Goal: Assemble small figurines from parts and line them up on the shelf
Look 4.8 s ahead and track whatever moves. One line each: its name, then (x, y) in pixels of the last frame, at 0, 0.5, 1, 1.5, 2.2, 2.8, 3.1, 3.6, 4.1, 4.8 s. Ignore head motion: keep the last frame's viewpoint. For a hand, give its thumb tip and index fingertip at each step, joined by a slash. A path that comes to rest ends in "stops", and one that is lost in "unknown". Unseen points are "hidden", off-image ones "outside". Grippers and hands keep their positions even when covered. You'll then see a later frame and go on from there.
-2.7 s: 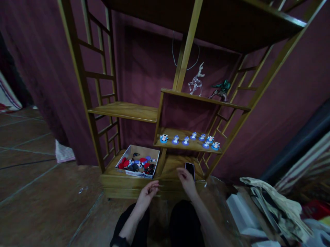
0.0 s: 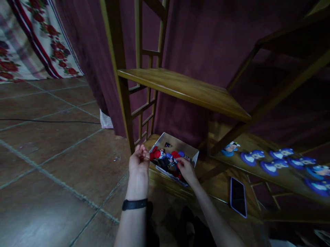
small white cow figurine: hidden (163, 152) (168, 152) (170, 153) (177, 152) (148, 143) stops
left hand: (143, 151)/(139, 146) (146, 150)/(142, 145) (145, 150)/(141, 144) (145, 148)/(142, 144) (180, 155)/(178, 149) (154, 143)/(152, 143) (153, 144)/(149, 144) stops
right hand: (179, 163)/(175, 161) (163, 154)/(161, 150) (171, 151)/(169, 150) (172, 150)/(172, 151) (181, 156)/(180, 155) unknown

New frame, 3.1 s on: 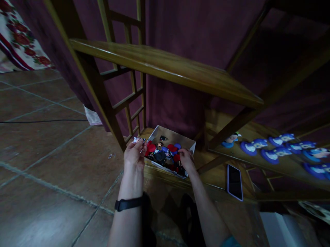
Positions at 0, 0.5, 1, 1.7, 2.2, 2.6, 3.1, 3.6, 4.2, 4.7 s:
small white cow figurine: (138, 141) (137, 141) (136, 141) (139, 141) (140, 140) (143, 140) (167, 145) (171, 146) (173, 145) (174, 145)
round light-blue figurine base: hidden hidden hidden hidden hidden (176, 155) (178, 150) (178, 150) stops
left hand: (144, 140)/(140, 141) (142, 141)/(140, 141) (141, 141)/(140, 140) (142, 141)/(142, 140) (143, 141)/(143, 140) (149, 141)/(148, 140) (172, 148)/(169, 144) (177, 149)/(172, 145) (177, 149)/(175, 147) (180, 148)/(177, 147)
right hand: (182, 153)/(178, 152) (180, 166)/(175, 163) (184, 154)/(181, 148) (169, 162)/(164, 160) (180, 162)/(176, 157) (178, 157)/(178, 156) (181, 153)/(182, 151) (181, 150)/(181, 146) stops

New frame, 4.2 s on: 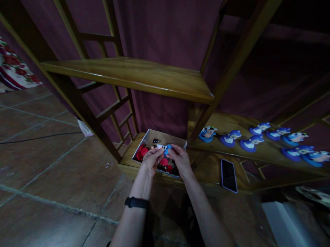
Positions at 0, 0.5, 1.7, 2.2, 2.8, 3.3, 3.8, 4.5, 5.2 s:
small white cow figurine: (161, 147) (162, 146) (169, 150) (172, 151) (173, 151) (174, 151) (172, 151) (169, 151) (173, 153)
left hand: (165, 150)/(163, 148) (167, 149)/(165, 148) (167, 156)/(169, 150) (171, 159)/(170, 149) (171, 156)/(166, 150) (171, 156)/(168, 150) (170, 156)/(167, 151) (168, 157)/(166, 150) (168, 162)/(170, 152)
right hand: (169, 150)/(170, 145) (170, 150)/(169, 146) (169, 155)/(167, 151) (170, 154)/(171, 152) (171, 154)/(171, 151) (172, 153)/(171, 152) (171, 155)/(170, 152) (170, 156)/(170, 149) (172, 159)/(173, 151)

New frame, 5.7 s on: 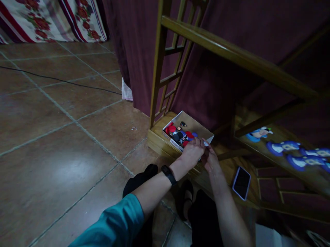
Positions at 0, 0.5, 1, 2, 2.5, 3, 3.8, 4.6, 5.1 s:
small white cow figurine: (206, 143) (212, 168) (215, 194) (209, 192) (208, 190) stops
left hand: (199, 148)/(202, 143) (206, 174)/(209, 165) (206, 202)/(214, 189) (212, 198)/(208, 188) (208, 194)/(205, 186) (209, 200)/(206, 186) (207, 197)/(205, 184) (205, 194)/(202, 181) (205, 195)/(201, 185)
right hand: (202, 148)/(204, 140) (208, 172)/(210, 162) (216, 201)/(215, 186) (214, 200)/(211, 190) (212, 200)/(209, 189) (211, 197)/(208, 188) (212, 201)/(208, 188) (209, 198)/(209, 191) (207, 198)/(208, 192)

